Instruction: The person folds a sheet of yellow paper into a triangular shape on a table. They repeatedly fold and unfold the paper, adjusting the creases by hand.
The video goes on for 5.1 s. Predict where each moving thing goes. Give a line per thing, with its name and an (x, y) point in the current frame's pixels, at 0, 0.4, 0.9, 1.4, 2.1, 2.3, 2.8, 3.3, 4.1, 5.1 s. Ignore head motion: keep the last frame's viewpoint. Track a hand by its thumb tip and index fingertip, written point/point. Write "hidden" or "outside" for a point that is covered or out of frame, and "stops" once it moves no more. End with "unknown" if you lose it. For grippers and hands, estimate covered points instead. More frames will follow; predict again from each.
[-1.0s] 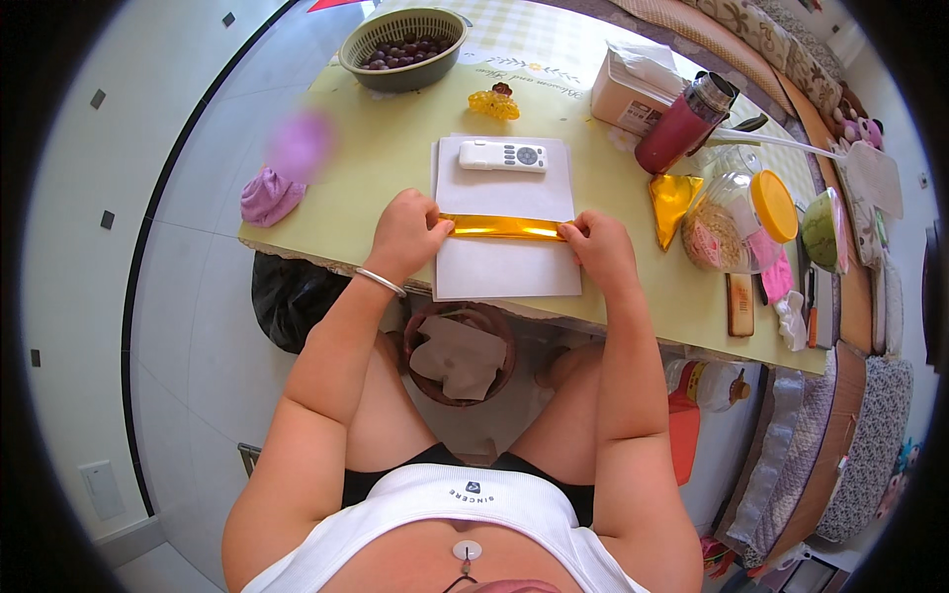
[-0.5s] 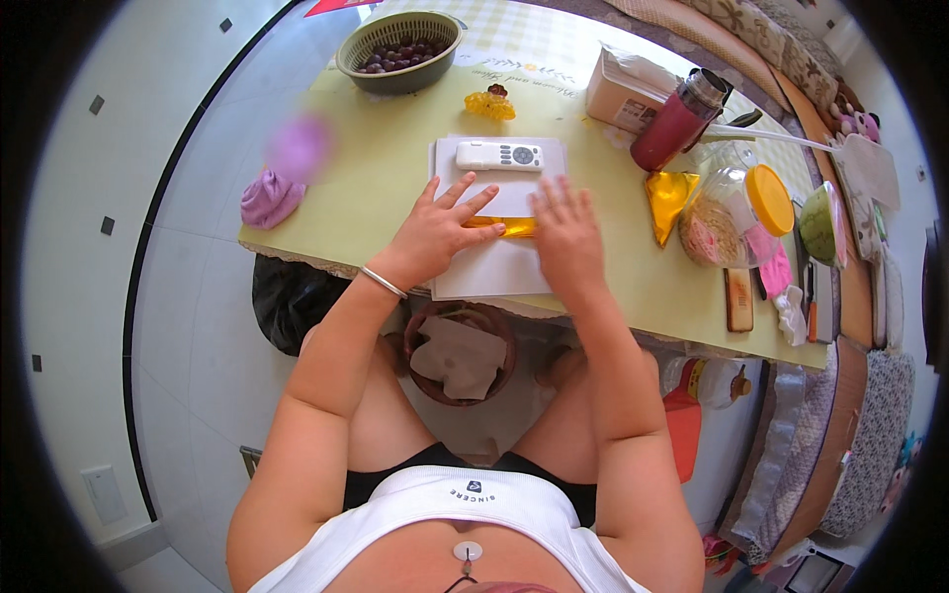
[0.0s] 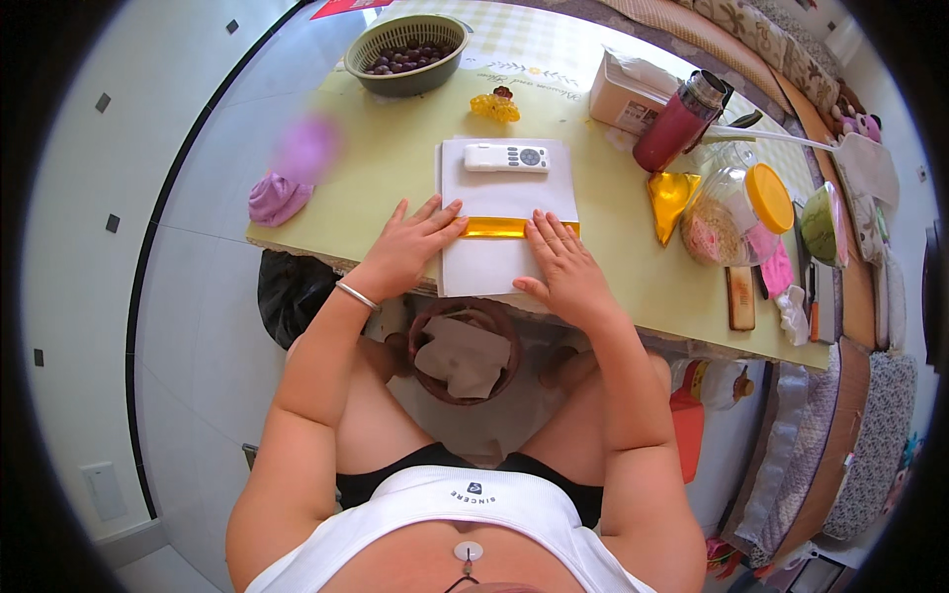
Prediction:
gold foil paper sheet with white back: (507, 228) (509, 227) (509, 234) (527, 229) (466, 203) (464, 200) (486, 179) (507, 246) (508, 233) (511, 223)
left hand: (422, 247)/(466, 219) (442, 250)/(462, 214) (486, 270)/(472, 227) (511, 243)/(507, 237) (500, 230)/(499, 232) (497, 234)/(496, 235) (415, 172)/(417, 155) (436, 204)/(455, 181) (468, 271)/(459, 268) (460, 231)/(454, 220)
right hand: (516, 277)/(534, 220) (551, 264)/(563, 218) (559, 252)/(563, 227) (554, 233)/(555, 228) (510, 205)/(501, 181) (505, 198)/(501, 161) (549, 189)/(555, 144) (574, 260)/(554, 238) (559, 272)/(562, 268) (554, 217)/(563, 213)

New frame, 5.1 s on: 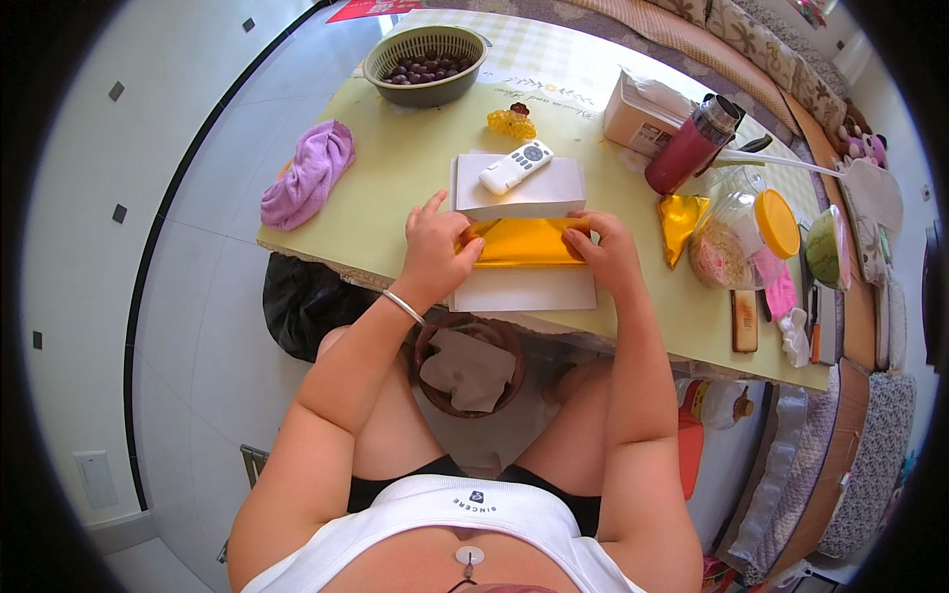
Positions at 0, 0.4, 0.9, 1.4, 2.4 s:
left hand: (472, 245)/(467, 234) (518, 283)/(513, 232) (525, 299)/(513, 238) (524, 298)/(518, 237) (502, 307)/(493, 226)
right hand: (566, 236)/(574, 232) (560, 230)/(571, 228) (565, 226)/(578, 231) (568, 225)/(580, 224) (627, 279)/(639, 276)

